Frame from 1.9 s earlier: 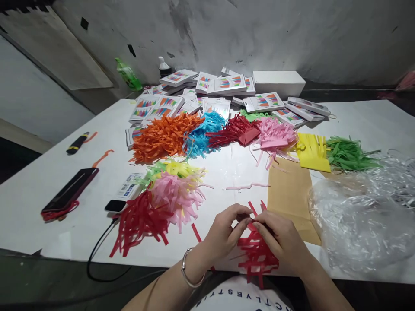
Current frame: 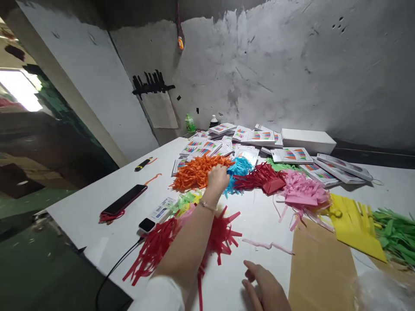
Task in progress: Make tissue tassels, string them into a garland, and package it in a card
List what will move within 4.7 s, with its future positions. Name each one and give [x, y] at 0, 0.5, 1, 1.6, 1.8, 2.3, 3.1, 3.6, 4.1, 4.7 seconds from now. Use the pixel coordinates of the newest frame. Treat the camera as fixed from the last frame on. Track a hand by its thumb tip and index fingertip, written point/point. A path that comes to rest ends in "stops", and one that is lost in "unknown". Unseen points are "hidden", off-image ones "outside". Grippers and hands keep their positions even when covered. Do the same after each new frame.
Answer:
thick stack of blue fringed tissue: [238, 172] [236, 172] [257, 156] [269, 269] [264, 262] [266, 267] stops
left hand: [228, 175]/[227, 171] [232, 170]/[231, 165] [253, 156]/[256, 156] [273, 262]/[279, 258] [274, 284]/[274, 285] [267, 263]/[258, 277] [267, 268]/[263, 281] [271, 268]/[264, 277] [270, 268]/[262, 275] [273, 273]/[264, 280]

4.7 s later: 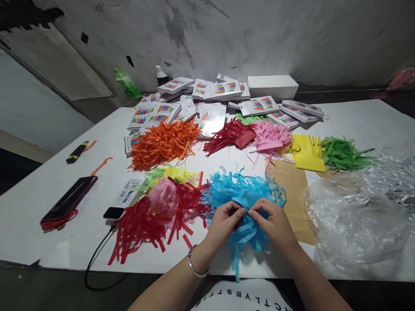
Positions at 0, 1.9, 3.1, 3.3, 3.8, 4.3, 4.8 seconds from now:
thick stack of blue fringed tissue: [243, 206] [195, 136] [198, 140] stops
blue fringed tissue sheet: hidden [276, 196] [313, 209] [300, 213] [243, 214] [246, 217] [248, 218]
left hand: [247, 208]/[241, 215] [203, 131]/[202, 130] [283, 240]/[281, 234] [248, 219]/[250, 213] [240, 238]/[245, 231] [242, 238]/[244, 234] [239, 234]/[244, 235]
right hand: [250, 210]/[251, 217] [297, 190]/[288, 180] [339, 202]/[343, 192] [316, 224]/[303, 213] [254, 236]/[244, 226] [261, 238]/[255, 230] [262, 237]/[258, 238]

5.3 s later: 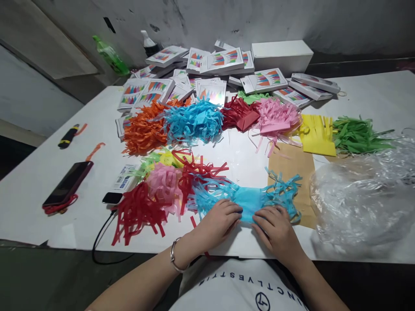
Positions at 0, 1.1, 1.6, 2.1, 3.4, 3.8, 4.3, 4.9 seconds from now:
blue fringed tissue sheet: [248, 204] [249, 197] [248, 198] [248, 195] [249, 198] [247, 196] [247, 196] [250, 196]
left hand: [239, 220]/[245, 221] [239, 188]/[237, 191] [243, 199]/[245, 197] [237, 197]/[235, 200] [240, 199]/[237, 201] [240, 197]/[238, 197] [241, 200]/[243, 201] [244, 200]/[245, 202]
right hand: [256, 223]/[253, 221] [259, 195]/[258, 196] [252, 201]/[252, 202] [260, 197]/[261, 201] [260, 201]/[260, 204] [253, 202]/[251, 205] [250, 202]/[249, 205] [254, 201]/[253, 206]

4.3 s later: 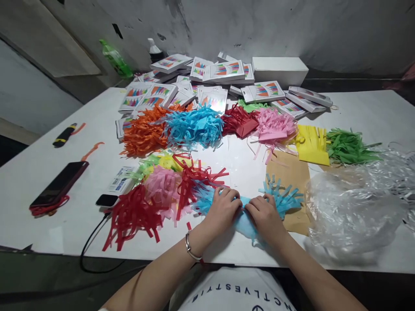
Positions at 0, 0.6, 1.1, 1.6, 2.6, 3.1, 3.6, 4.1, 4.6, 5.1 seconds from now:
blue fringed tissue sheet: [244, 202] [248, 202] [251, 203] [251, 203] [252, 201] [301, 186] [318, 226] [341, 253] [337, 251] [348, 273]
blue fringed tissue sheet: hidden hidden hidden hidden hidden [253, 207] [247, 195] stops
left hand: [239, 206]/[241, 207] [242, 206]/[243, 208] [242, 205]/[243, 209] [244, 205]/[245, 210] [252, 214]/[250, 216] [249, 209]/[251, 197] [308, 214]/[307, 214] [375, 246]/[348, 242] [354, 236]/[347, 239] [330, 202]/[332, 207]
right hand: [247, 208]/[246, 212] [252, 207]/[251, 212] [262, 208]/[258, 211] [259, 208]/[254, 212] [255, 200]/[253, 205] [343, 179]/[339, 176] [354, 230]/[339, 222] [357, 243]/[365, 235] [349, 239]/[342, 231] [365, 250]/[350, 256]

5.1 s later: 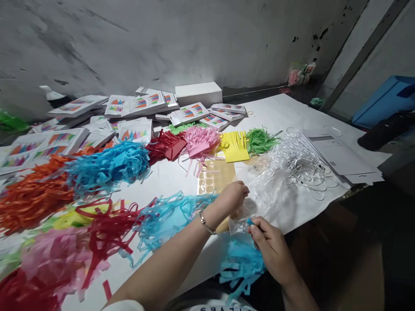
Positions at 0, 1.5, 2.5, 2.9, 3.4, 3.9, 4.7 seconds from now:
blue fringed tissue sheet: [243, 257] [177, 275] [162, 283] [163, 281] [157, 288] [140, 281] [81, 235]
blue fringed tissue sheet: [175, 220] [175, 220] [175, 220] [175, 220] [175, 220] [175, 220] [172, 235]
left hand: [245, 194]/[248, 198] [164, 251]/[162, 253] [156, 258]/[155, 261] [154, 258]/[156, 253] [134, 270]/[146, 262] [69, 279]/[81, 276] [156, 232]/[158, 217]
right hand: [252, 228]/[250, 238] [173, 252]/[177, 267] [160, 256]/[164, 269] [163, 256]/[159, 263] [154, 265]/[149, 270] [131, 273]/[126, 261] [180, 248]/[177, 252]

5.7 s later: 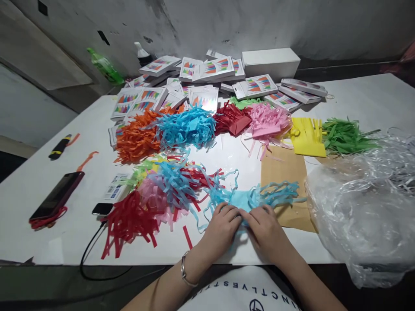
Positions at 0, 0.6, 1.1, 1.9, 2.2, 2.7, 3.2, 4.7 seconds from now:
left hand: [237, 222]/[245, 221] [240, 221]/[246, 221] [236, 199]/[233, 205] [238, 200]/[238, 193] [235, 209]/[238, 213] [234, 201]/[232, 205] [234, 206]/[239, 205] [238, 208]/[239, 208]
right hand: [250, 226]/[236, 218] [274, 232]/[263, 219] [251, 201]/[252, 206] [249, 205]/[247, 208] [252, 210]/[250, 215] [255, 199]/[257, 201] [249, 208]/[248, 211] [247, 207]/[247, 212]

